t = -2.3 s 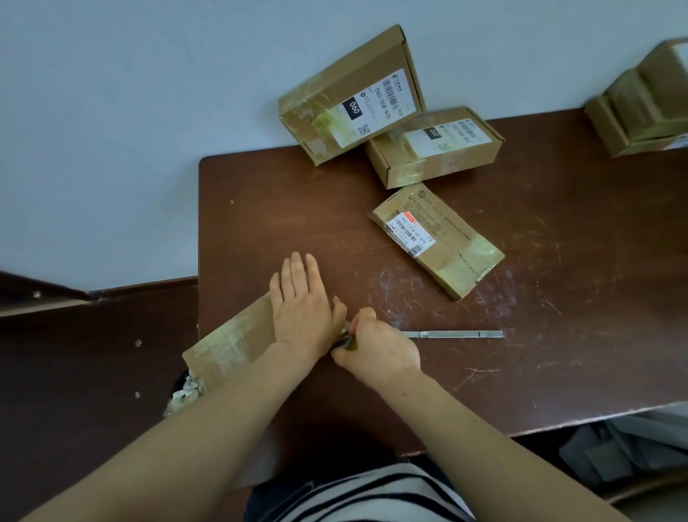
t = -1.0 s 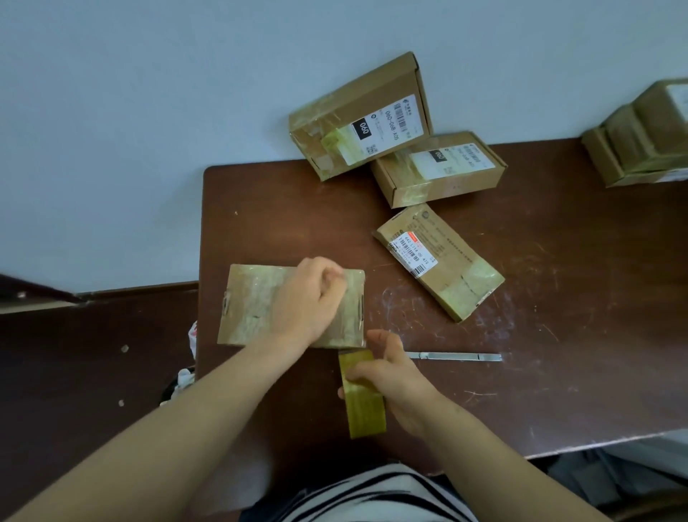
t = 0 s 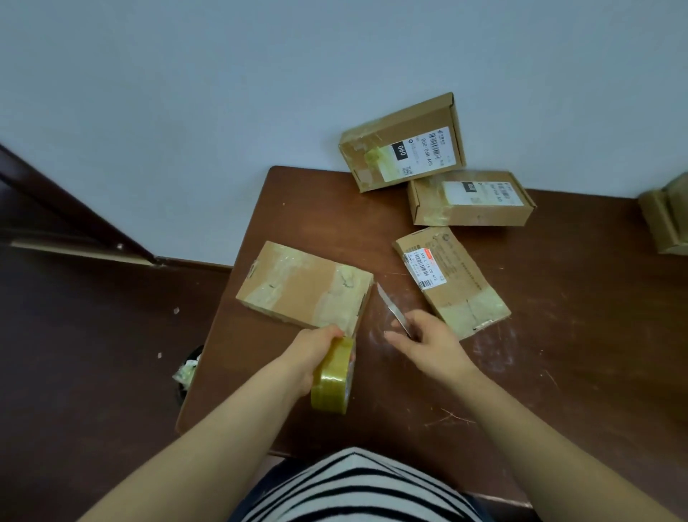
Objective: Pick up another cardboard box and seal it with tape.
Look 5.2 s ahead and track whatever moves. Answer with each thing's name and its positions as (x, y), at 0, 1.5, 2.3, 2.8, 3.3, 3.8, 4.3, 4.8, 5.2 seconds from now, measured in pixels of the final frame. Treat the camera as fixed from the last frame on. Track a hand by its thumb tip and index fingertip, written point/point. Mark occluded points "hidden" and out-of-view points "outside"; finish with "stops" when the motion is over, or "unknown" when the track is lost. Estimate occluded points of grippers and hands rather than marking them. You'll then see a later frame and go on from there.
taped cardboard box with black and white label: (305, 288) (305, 288) (305, 288) (305, 288) (305, 288) (304, 289) (327, 296) stops
roll of yellowish clear tape: (333, 376) (330, 386) (328, 386) (328, 390) (299, 398) (301, 387) (335, 366) (357, 362) (388, 363)
silver utility knife: (399, 315) (353, 332) (375, 357) (441, 347) stops
left hand: (343, 335)/(345, 347) (331, 338)/(329, 346) (329, 338)/(331, 346) (329, 339)/(331, 343) (315, 352)/(313, 354) (303, 336)/(308, 339) (342, 329)/(341, 320) (361, 332)/(362, 319) (374, 348)/(386, 323)
right hand: (389, 331)/(395, 333) (363, 325)/(371, 330) (376, 362)/(386, 349) (315, 317)/(309, 286) (314, 335)/(312, 290) (326, 334)/(307, 296) (353, 306)/(356, 315) (399, 305)/(396, 303) (398, 335)/(401, 326)

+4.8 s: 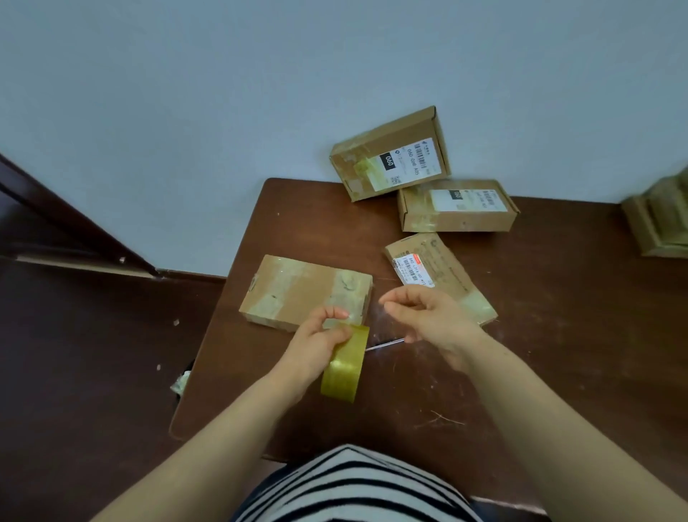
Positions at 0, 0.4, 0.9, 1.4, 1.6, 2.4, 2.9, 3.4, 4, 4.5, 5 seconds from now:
roll of yellowish clear tape: (345, 363) (374, 362) (384, 352) (384, 348) (387, 351) (380, 354) (381, 355) (383, 366) (395, 370) (406, 377) (422, 392)
left hand: (349, 333)/(350, 320) (359, 347)/(372, 323) (373, 363)/(384, 325) (376, 375)/(380, 323) (386, 372)/(382, 321) (362, 300)/(363, 306) (356, 287)/(367, 294) (358, 286)/(363, 285) (377, 275)/(381, 276) (352, 291)/(375, 266) (404, 353)/(415, 315)
right hand: (385, 307)/(382, 305) (383, 334)/(387, 326) (387, 353)/(390, 342) (378, 353)/(420, 320) (382, 334)/(388, 340) (376, 378)/(372, 359) (377, 371)/(368, 356) (379, 365)/(368, 358) (393, 339)/(388, 313) (409, 326)/(404, 339) (415, 333)/(409, 344)

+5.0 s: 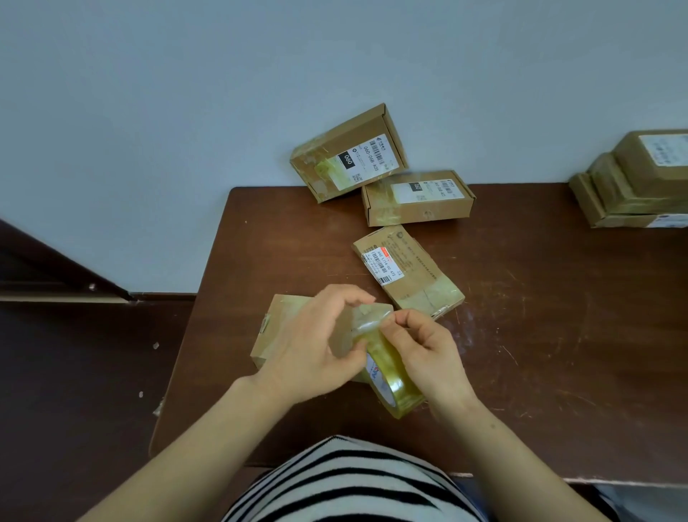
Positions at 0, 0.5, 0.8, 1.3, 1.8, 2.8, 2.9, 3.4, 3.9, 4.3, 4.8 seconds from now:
taped cardboard box with black and white label: (320, 337) (320, 337) (320, 337) (320, 337) (320, 337) (320, 337) (320, 337) (320, 337) (381, 359) (389, 360) (484, 354)
roll of yellowish clear tape: (389, 373) (389, 370) (389, 365) (390, 364) (391, 362) (402, 368) (404, 364) (436, 381) (447, 375) (514, 361) (491, 374)
left hand: (368, 338)/(375, 300) (337, 301)/(354, 288) (358, 303)/(362, 282) (364, 299)/(368, 288) (376, 311)/(375, 302) (381, 318)/(376, 315) (385, 322)/(380, 318) (427, 313)/(430, 294) (406, 401)/(378, 297) (389, 399)/(379, 293) (450, 396)/(435, 274)
right hand: (380, 319)/(374, 330) (382, 318)/(380, 331) (385, 312)/(381, 327) (377, 309)/(379, 323) (374, 317)/(384, 324) (385, 332)/(416, 268) (391, 335)/(396, 288) (430, 337)/(425, 338) (461, 338)/(454, 328) (522, 349)/(525, 315) (509, 311)/(501, 284)

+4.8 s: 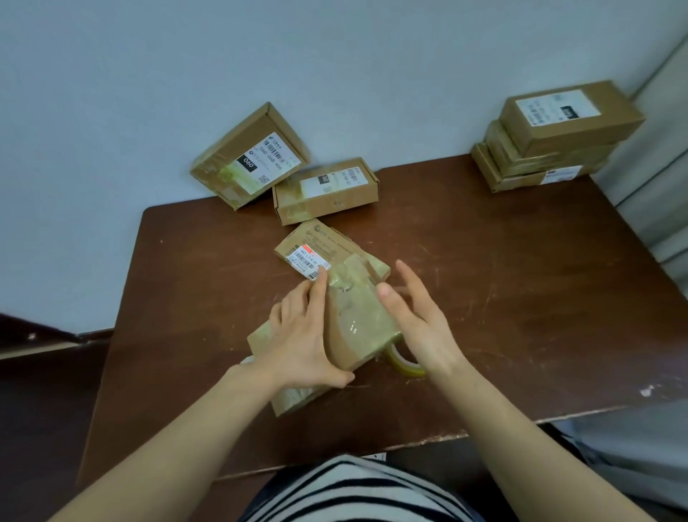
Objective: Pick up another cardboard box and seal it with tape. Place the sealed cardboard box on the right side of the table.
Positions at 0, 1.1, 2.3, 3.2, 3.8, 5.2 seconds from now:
taped cardboard box with black and white label: (323, 334) (408, 283) (550, 150) (501, 135) (559, 122) (559, 122)
flat cardboard box with red and white label: (328, 256) (328, 256) (328, 256) (328, 256) (328, 256) (223, 276)
left hand: (356, 377)/(321, 263) (333, 228)/(349, 249) (565, 135)/(578, 79) (556, 115)/(514, 101) (367, 208)/(352, 199) (193, 283)/(195, 278)
right hand: (380, 286)/(390, 261) (475, 238)/(468, 237) outside (663, 96)/(672, 66) (408, 203)/(397, 188) (207, 308)/(267, 247)

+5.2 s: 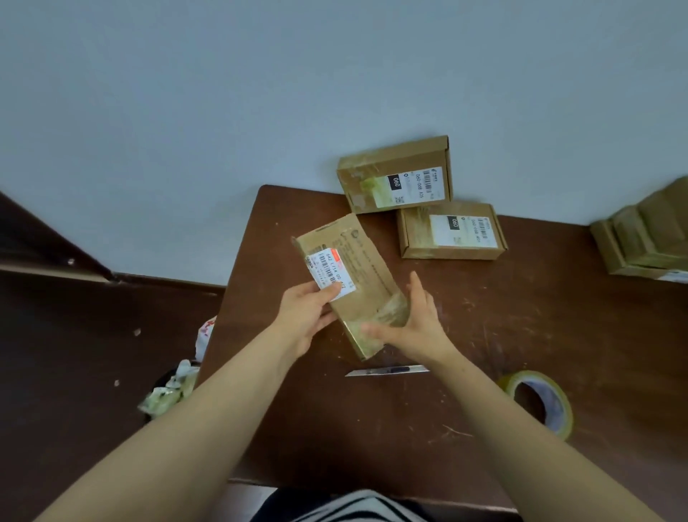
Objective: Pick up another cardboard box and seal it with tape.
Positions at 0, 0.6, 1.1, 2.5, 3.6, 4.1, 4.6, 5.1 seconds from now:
flat cardboard box with red and white label: (351, 284) (351, 277) (350, 303) (346, 306) (346, 306) (345, 307) (347, 308) (358, 307)
left hand: (339, 288)/(342, 283) (313, 272)/(311, 275) (331, 291)/(287, 268) (337, 289)/(335, 284) (337, 297)/(332, 283) (331, 290)/(331, 286) (334, 292)/(331, 291) (329, 289)/(329, 265)
right hand: (360, 322)/(412, 272) (400, 313)/(400, 282) (403, 324)/(390, 296) (353, 284)/(354, 290) (353, 289)/(355, 290) (355, 292)/(355, 290) (358, 288)/(355, 292) (416, 287)/(417, 267)

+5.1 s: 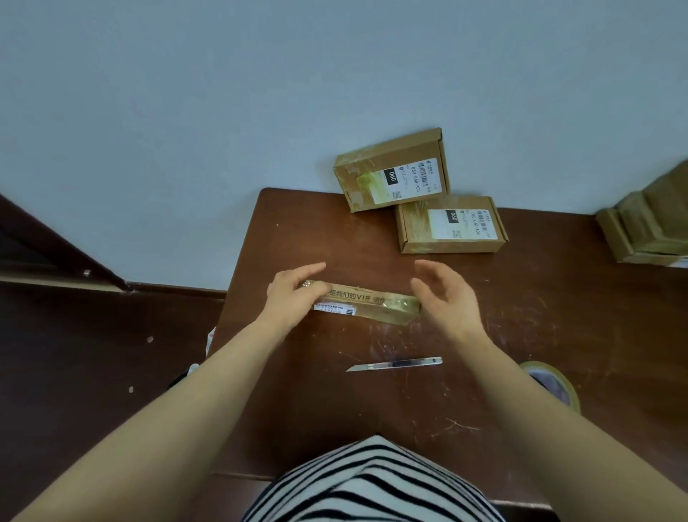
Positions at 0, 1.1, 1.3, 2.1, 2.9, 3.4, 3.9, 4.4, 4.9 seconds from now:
roll of yellowish clear tape: (547, 393) (507, 340) (461, 302) (416, 293) (391, 313) (438, 325) (443, 313) (424, 318) (416, 370)
flat cardboard box with red and white label: (358, 302) (363, 293) (364, 292) (364, 269) (364, 269) (364, 269) (364, 269) (351, 271) (333, 295)
left hand: (327, 284)/(327, 262) (330, 275)/(317, 251) (333, 277)/(317, 250) (404, 292)/(409, 264) (375, 262)/(375, 270) (323, 220)/(332, 235) (295, 231)/(304, 236) (283, 231)/(295, 234) (250, 261)/(259, 261)
right hand: (413, 279)/(414, 260) (480, 357)/(502, 379) (438, 326)/(456, 339) (403, 311)/(405, 304) (388, 314)/(381, 314) (424, 275)/(436, 305) (411, 279)/(416, 296) (398, 275)/(399, 287) (382, 321)/(386, 319)

